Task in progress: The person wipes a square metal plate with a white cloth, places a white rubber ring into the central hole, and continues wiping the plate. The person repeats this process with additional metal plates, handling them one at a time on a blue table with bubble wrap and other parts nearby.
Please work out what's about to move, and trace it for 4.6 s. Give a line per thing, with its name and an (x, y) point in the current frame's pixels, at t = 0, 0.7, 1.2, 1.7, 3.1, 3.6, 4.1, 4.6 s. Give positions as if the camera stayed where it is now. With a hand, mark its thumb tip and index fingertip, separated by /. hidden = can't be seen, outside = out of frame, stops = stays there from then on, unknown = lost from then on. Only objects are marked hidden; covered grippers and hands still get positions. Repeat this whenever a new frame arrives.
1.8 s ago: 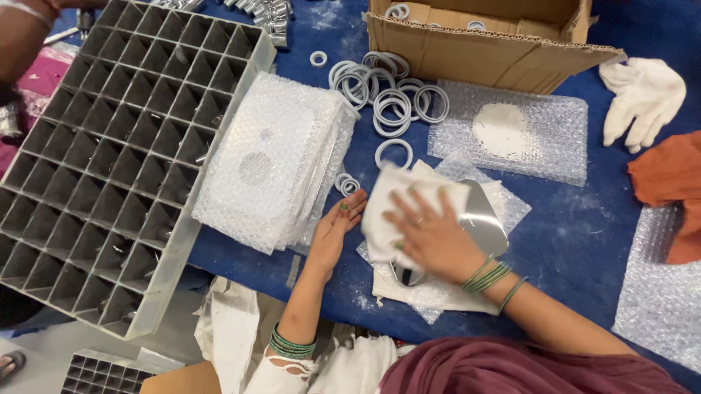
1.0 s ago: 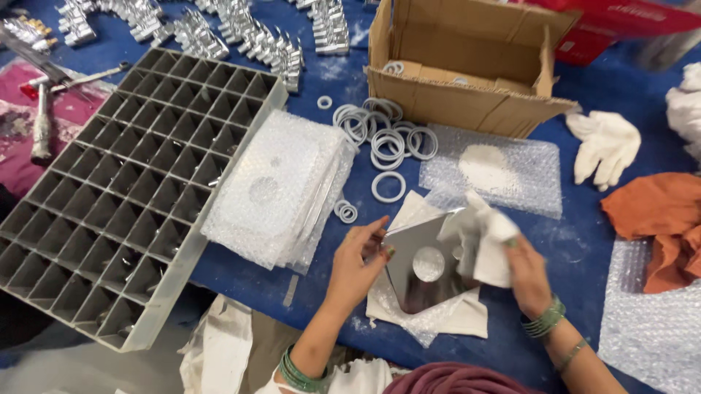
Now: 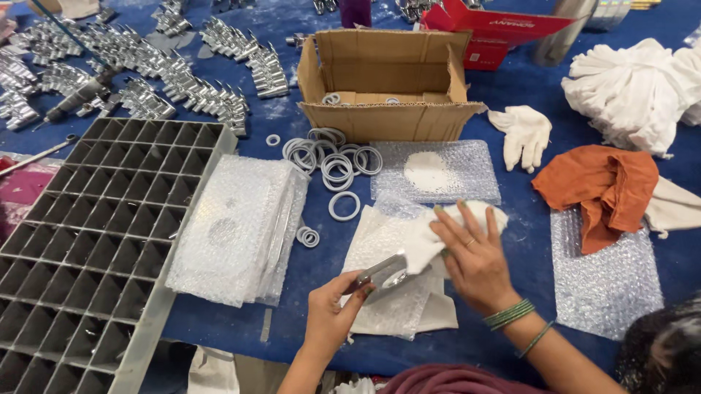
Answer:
square chrome plate with holes: (386, 274) (396, 246) (443, 215) hidden (372, 268) (385, 239) (394, 244) (404, 249)
white wiping cloth: (444, 232) (447, 230) (380, 258) (403, 253) (419, 224) (424, 216) (411, 243) (441, 220)
left hand: (366, 292)/(364, 276) (364, 283)/(362, 273) (376, 282)/(378, 277) (378, 295)/(381, 280) (365, 284)/(367, 269) (358, 278)/(354, 273) (383, 287)/(392, 264) (381, 283)/(383, 267)
right hand: (438, 251)/(429, 222) (451, 233)/(446, 215) (382, 288)/(358, 273) (407, 260)/(386, 245) (424, 228)/(406, 216) (433, 213)/(427, 189) (412, 248)/(402, 244) (449, 219)/(441, 199)

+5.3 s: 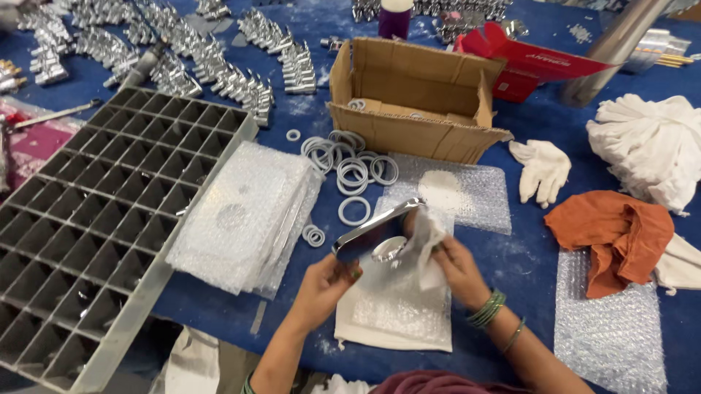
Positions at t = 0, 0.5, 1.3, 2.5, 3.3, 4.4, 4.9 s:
square chrome plate with holes: (383, 239) (392, 269) (389, 242) (389, 263) (397, 265) (401, 248) (400, 273)
white wiping cloth: (427, 246) (468, 254) hidden hidden hidden hidden hidden
small white rubber ring: (315, 238) (315, 238) (315, 238) (395, 219) (408, 249) hidden hidden
left hand: (361, 269)/(361, 258) (348, 257)/(366, 237) (332, 242)/(355, 221) (346, 256)/(372, 245) (356, 257)/(382, 250) (373, 247)/(379, 236) (368, 255)/(388, 245)
right hand: (435, 256)/(425, 237) (485, 258)/(483, 237) (446, 293)/(445, 283) (388, 224)/(391, 213) (413, 255)/(398, 237) (417, 242)/(404, 225) (363, 214)/(357, 185)

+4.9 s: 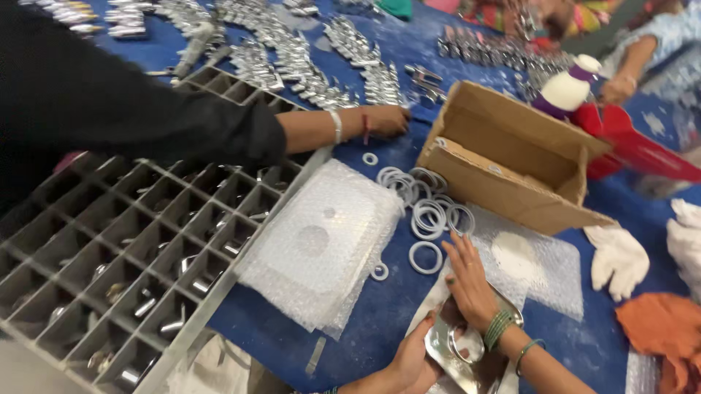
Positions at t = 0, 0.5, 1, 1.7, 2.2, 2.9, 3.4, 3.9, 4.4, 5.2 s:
square chrome plate with holes: (466, 345) (474, 336) (470, 343) (476, 340) (480, 333) (480, 334) (478, 335) (479, 336) (479, 336) (477, 321)
large white rubber ring: hidden (432, 216) (429, 212) (470, 256) (474, 344) (476, 341) (476, 341) (475, 342) (463, 332) hidden
right hand: (449, 277)/(447, 244) (449, 228)/(445, 219) (422, 223)/(418, 211) (494, 264)/(485, 249) (500, 350)/(497, 334) (489, 336)/(485, 321) (491, 329)/(485, 313) (490, 339)/(483, 321) (446, 347)/(442, 291) (443, 313)/(458, 277)

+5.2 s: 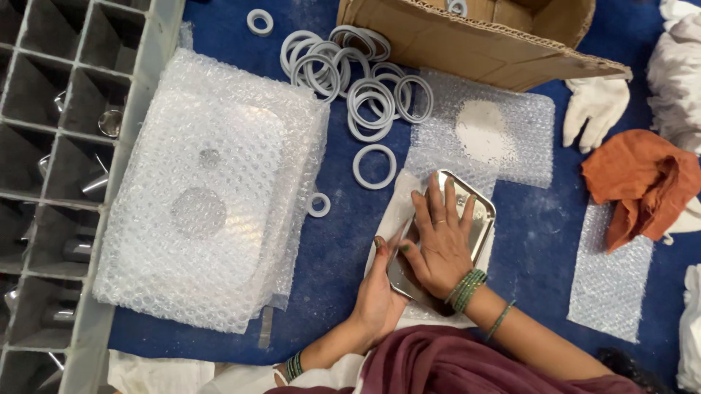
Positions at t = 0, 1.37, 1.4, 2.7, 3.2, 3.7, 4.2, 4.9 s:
square chrome plate with holes: (440, 243) (439, 251) (438, 253) (446, 257) (445, 259) (452, 261) (427, 255) (433, 261)
small white rubber ring: hidden (448, 233) (448, 233) hidden hidden hidden (437, 243) (446, 240)
left hand: (376, 240)/(411, 225) (385, 243)/(414, 228) (386, 245)/(414, 229) (392, 244)/(416, 225) (393, 246)/(415, 226) (394, 247)/(416, 231) (379, 240)/(400, 227) (375, 248)/(401, 231)
right hand: (400, 243)/(414, 191) (434, 223)/(430, 192) (444, 221)/(438, 197) (446, 251)/(449, 242) (447, 252)/(451, 243) (444, 295)/(436, 241) (377, 295)/(365, 247) (428, 282)/(421, 214)

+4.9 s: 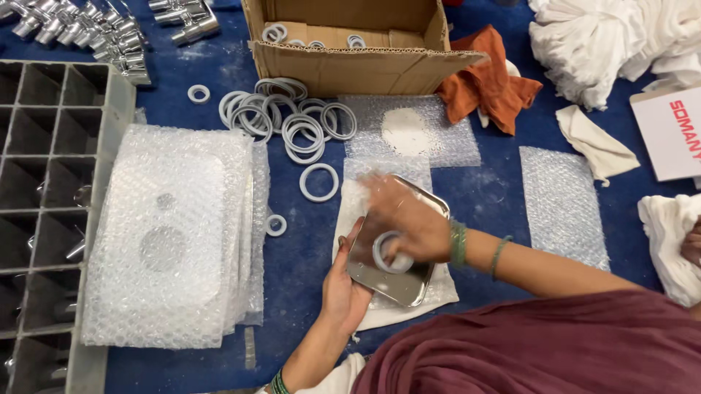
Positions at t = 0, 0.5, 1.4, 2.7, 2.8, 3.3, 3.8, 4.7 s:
square chrome plate with holes: (396, 241) (404, 227) (450, 261) (352, 289) (357, 293) (375, 274) (355, 236) (360, 241)
white wiping cloth: hidden hidden hidden (409, 232) (440, 217) (448, 218) (360, 312) (377, 296)
large white rubber ring: (392, 253) (406, 260) (437, 275) (365, 300) (369, 303) (383, 283) hidden hidden
small white rubber ring: (405, 221) (409, 216) (459, 238) (336, 266) (341, 270) (365, 249) hidden hidden
left hand: (341, 243)/(363, 224) (340, 238)/(359, 220) (382, 261)/(401, 229) (276, 310)/(315, 254) (278, 315)/(317, 257) (310, 270)/(355, 241) (317, 257)/(351, 236) (324, 256)/(360, 235)
right hand: (386, 253)/(365, 197) (352, 274)/(334, 224) (499, 269)/(485, 238) (432, 260)/(423, 247) (455, 211)/(443, 206) (472, 208)/(437, 210) (372, 326)/(346, 289) (387, 310)/(380, 270)

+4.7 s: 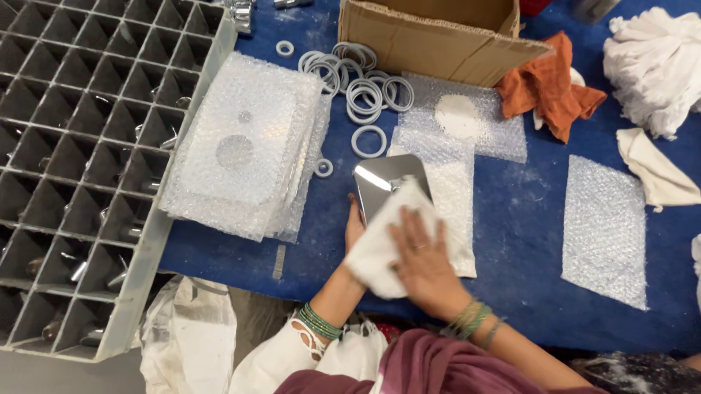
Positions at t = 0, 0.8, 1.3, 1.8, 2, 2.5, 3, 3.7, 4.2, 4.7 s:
square chrome plate with holes: (389, 192) (404, 244) (399, 240) (421, 217) (432, 221) (417, 191) (448, 195) outside (647, 235) (647, 235)
white wiping cloth: (394, 241) (370, 197) (388, 189) (500, 263) (518, 243) (432, 223) (460, 228) (608, 281) (620, 271) (633, 259)
large white rubber ring: hidden hidden hidden (414, 233) (421, 239) (417, 212) (427, 219) (627, 234) stops
small white rubber ring: hidden hidden hidden (406, 196) (414, 202) (405, 178) (418, 182) (626, 200) hidden hidden
bubble wrap sheet: (238, 144) (238, 144) (238, 144) (238, 144) (238, 144) (238, 144) (238, 144) (238, 144) (238, 144) (256, 143)
left hand: (354, 196)/(389, 188) (355, 210)/(376, 186) (353, 197)/(391, 188) (355, 190)/(399, 184) (359, 192)/(411, 189) (358, 178)/(397, 172) (376, 172)/(417, 165) (477, 206)/(488, 191) (344, 220)/(341, 191) (287, 210)/(283, 166)
right hand: (401, 256)/(401, 217) (373, 212)/(365, 175) (382, 196)/(382, 163) (510, 276)/(501, 252) (541, 250)/(525, 227) (443, 217)/(442, 196) (475, 233)/(452, 226) (637, 282)/(627, 266) (623, 218)/(613, 212) (668, 265)/(663, 254)

